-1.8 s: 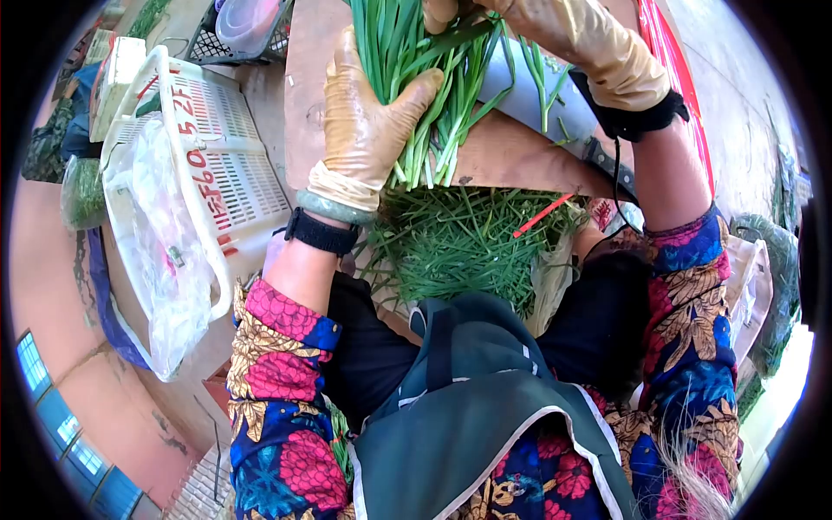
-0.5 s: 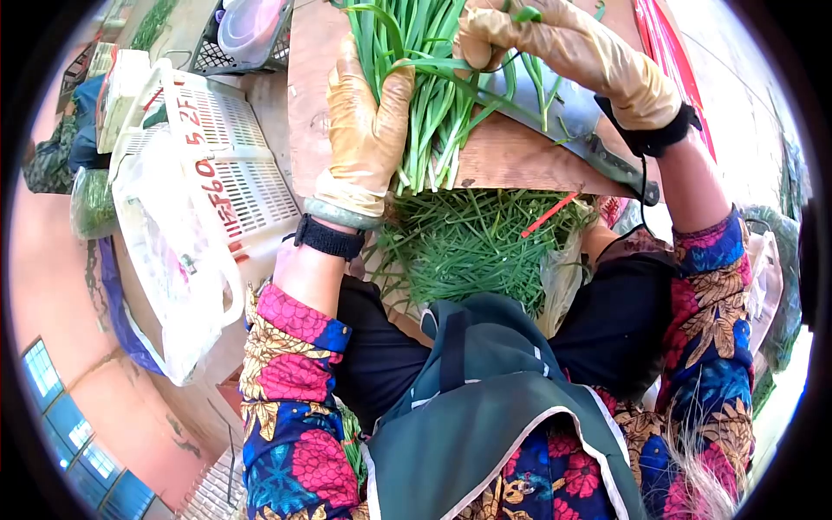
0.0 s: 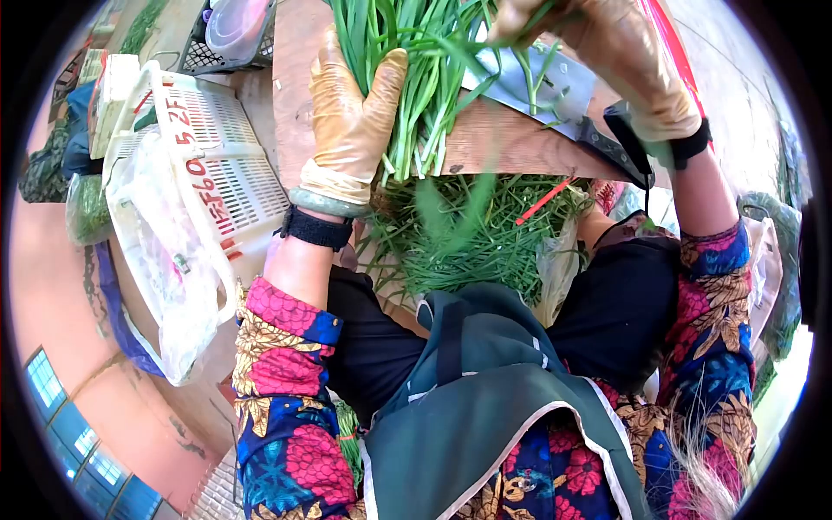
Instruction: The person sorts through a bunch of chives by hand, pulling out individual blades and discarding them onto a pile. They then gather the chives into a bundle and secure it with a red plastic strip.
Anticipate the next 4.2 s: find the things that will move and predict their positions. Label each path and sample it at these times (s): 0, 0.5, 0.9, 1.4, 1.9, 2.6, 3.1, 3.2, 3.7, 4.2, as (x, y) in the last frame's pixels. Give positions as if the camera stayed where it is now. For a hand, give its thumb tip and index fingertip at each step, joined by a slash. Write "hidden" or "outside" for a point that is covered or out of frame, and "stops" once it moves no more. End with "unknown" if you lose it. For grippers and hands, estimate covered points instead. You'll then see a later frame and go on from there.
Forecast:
large bunch of green chives: (410, 58) (454, 31) (422, 2) (410, 6) (385, 6) (397, 21) (392, 23) (392, 20) (394, 27) (400, 37)
few loose chive blades: (474, 55) (786, 195) hidden hidden hidden hidden hidden hidden hidden hidden
left hand: (409, 61)/(347, 28) (451, 60)/outside (390, 50)/(344, 11) (379, 38)/(344, 14) (382, 40)/(313, 19) (388, 40)/(322, 10) (398, 38)/(334, 4) (399, 41)/(334, 9) (414, 42)/(345, 14) (413, 32)/outside

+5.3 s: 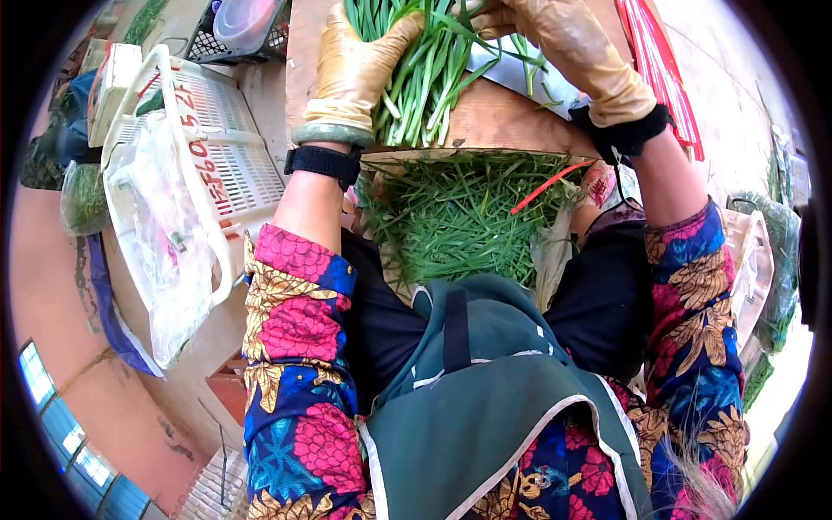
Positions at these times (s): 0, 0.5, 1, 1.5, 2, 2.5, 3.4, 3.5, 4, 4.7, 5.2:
large bunch of green chives: (422, 36) (418, 10) (417, 6) outside outside (394, 9) (401, 23) (399, 24) (405, 12) (405, 25) (404, 26)
left hand: (419, 19)/(357, 2) (428, 35)/(349, 7) (392, 14)/(356, 6) (375, 4)/(349, 3) (415, 2)/outside (341, 24)/(345, 35) (358, 23)/(352, 25) (360, 22)/(355, 25) (369, 6)/(349, 7) (392, 10)/(362, 6) (390, 25)/(355, 14)
right hand: outside (483, 84)/(451, 48) outside (446, 2)/(435, 17) (435, 4)/(441, 21) outside outside outside outside outside outside/(419, 5)

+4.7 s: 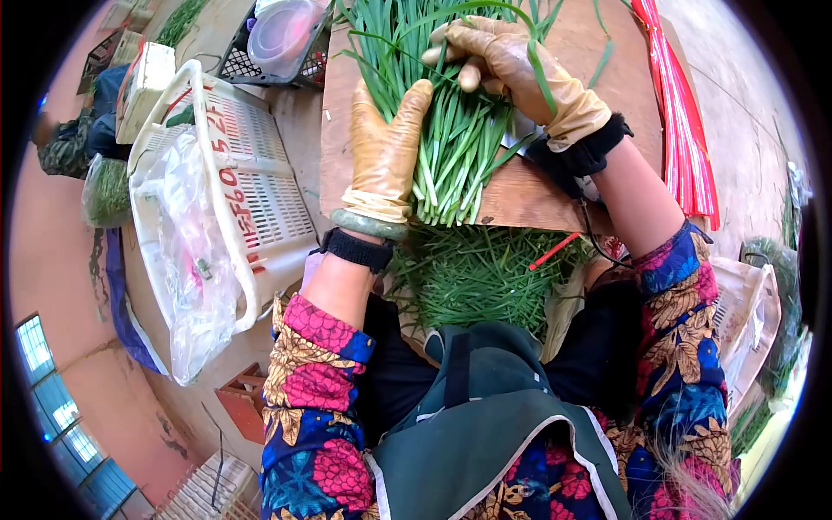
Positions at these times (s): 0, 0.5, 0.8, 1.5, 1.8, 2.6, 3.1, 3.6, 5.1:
large bunch of green chives: (445, 97) (443, 95) (443, 92) (458, 105) (458, 109) (463, 121) (462, 131) (467, 110) (482, 106)
few thin chive stalks: (526, 32) (502, 40) (548, 94) (565, 114) (580, 178) (582, 178) (615, 214) (688, 251) hidden
left hand: (433, 84)/(401, 68) (430, 97)/(394, 73) (445, 102)/(408, 77) (442, 103)/(413, 77) (449, 105)/(427, 82) (456, 108)/(435, 61) (483, 121)/(473, 66) (470, 111)/(438, 69) (480, 129)/(438, 89)
right hand: (452, 26)/(435, 41) (472, 67)/(461, 81) (490, 134)/(478, 125) (525, 144)/(500, 131) (496, 213)/(485, 191) (542, 208)/(514, 179) (552, 244)/(514, 210) (743, 278)/(761, 217) (679, 267)/(685, 210)

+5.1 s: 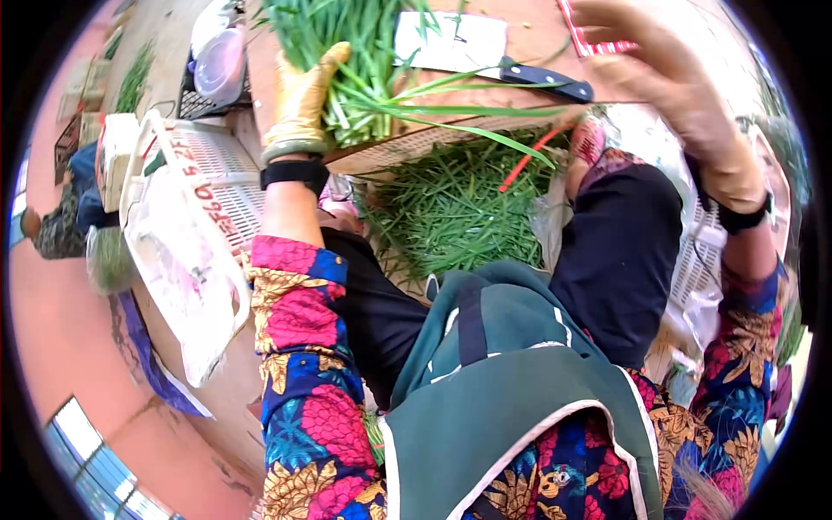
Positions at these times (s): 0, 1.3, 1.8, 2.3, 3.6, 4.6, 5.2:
large bunch of green chives: (351, 32) (351, 71) (353, 75) (347, 56) (328, 31) stops
small handful of long chives: (435, 107) (463, 279) (402, 137) (438, 115) (375, 162) (484, 84) (492, 94)
left hand: (353, 49)/(315, 38) (325, 40)/(286, 43) (318, 40)/(284, 38) (302, 49)/(258, 56) (282, 221)/(284, 195) (425, 178)/(429, 148) (460, 174)/(448, 143)
right hand: (602, 66)/(578, 15) (471, 295)/(460, 277) (421, 150)/(405, 135) (403, 104)/(408, 131) (479, 150)/(471, 134) (449, 146)/(431, 156) (460, 129)/(452, 139)

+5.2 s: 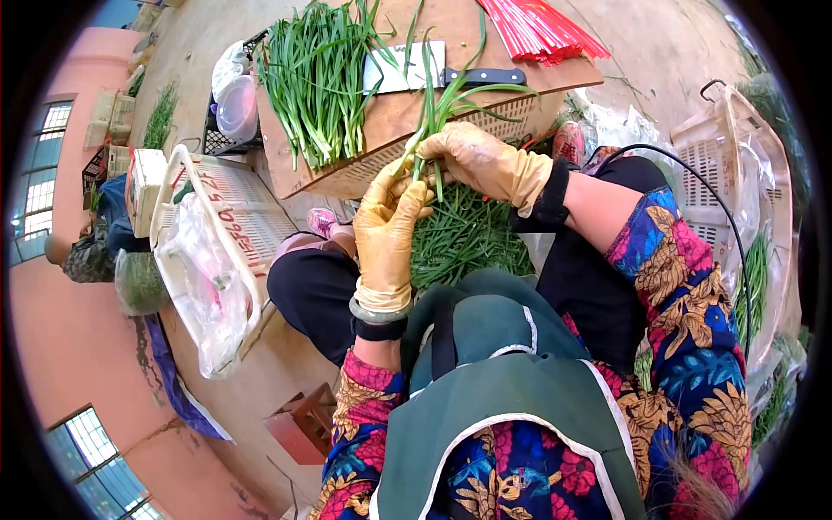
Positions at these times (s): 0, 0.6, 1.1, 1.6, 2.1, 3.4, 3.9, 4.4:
large bunch of green chives: (318, 81) (318, 81) (318, 81) (318, 81) (318, 81) (329, 73) (336, 77) (330, 73)
small handful of long chives: (435, 114) (454, 28) hidden hidden hidden hidden hidden hidden
left hand: (415, 182)/(410, 160) (428, 191)/(434, 186) (418, 201)/(425, 195) (427, 181)/(430, 173) (276, 96)/(281, 85) (358, 125)/(270, 110) (354, 127)/(269, 109) (352, 121)/(264, 109)
right hand: (419, 148)/(414, 157) (449, 59)/(439, 91) unknown

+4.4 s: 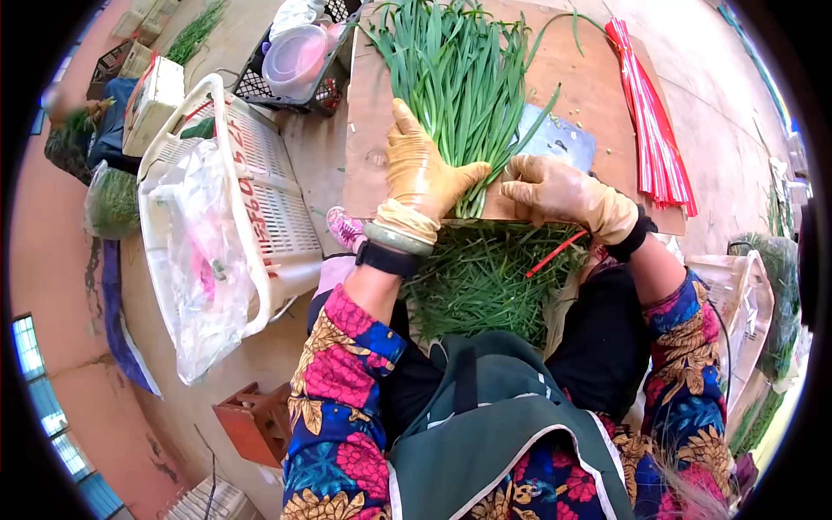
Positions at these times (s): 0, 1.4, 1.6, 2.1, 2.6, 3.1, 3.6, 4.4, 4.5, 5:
large bunch of green chives: (458, 94) (458, 104) (455, 96) (463, 112) (456, 113) (455, 112) (456, 118) (458, 124) stops
left hand: (482, 171)/(388, 102) (468, 120)/(401, 98) (458, 118)/(393, 101) (450, 116)/(397, 104) (431, 129)/(422, 121) (412, 134)/(414, 133) (415, 133)/(414, 136) (414, 142)/(424, 136) stops
right hand: (503, 190)/(507, 197) (521, 104)/(493, 110) (510, 131)/(480, 135) (500, 197)/(509, 212) (486, 166)/(493, 189) (430, 176)/(445, 175) (430, 184)/(444, 179) (430, 184)/(451, 187) (427, 181)/(449, 184) (444, 205)/(454, 208)

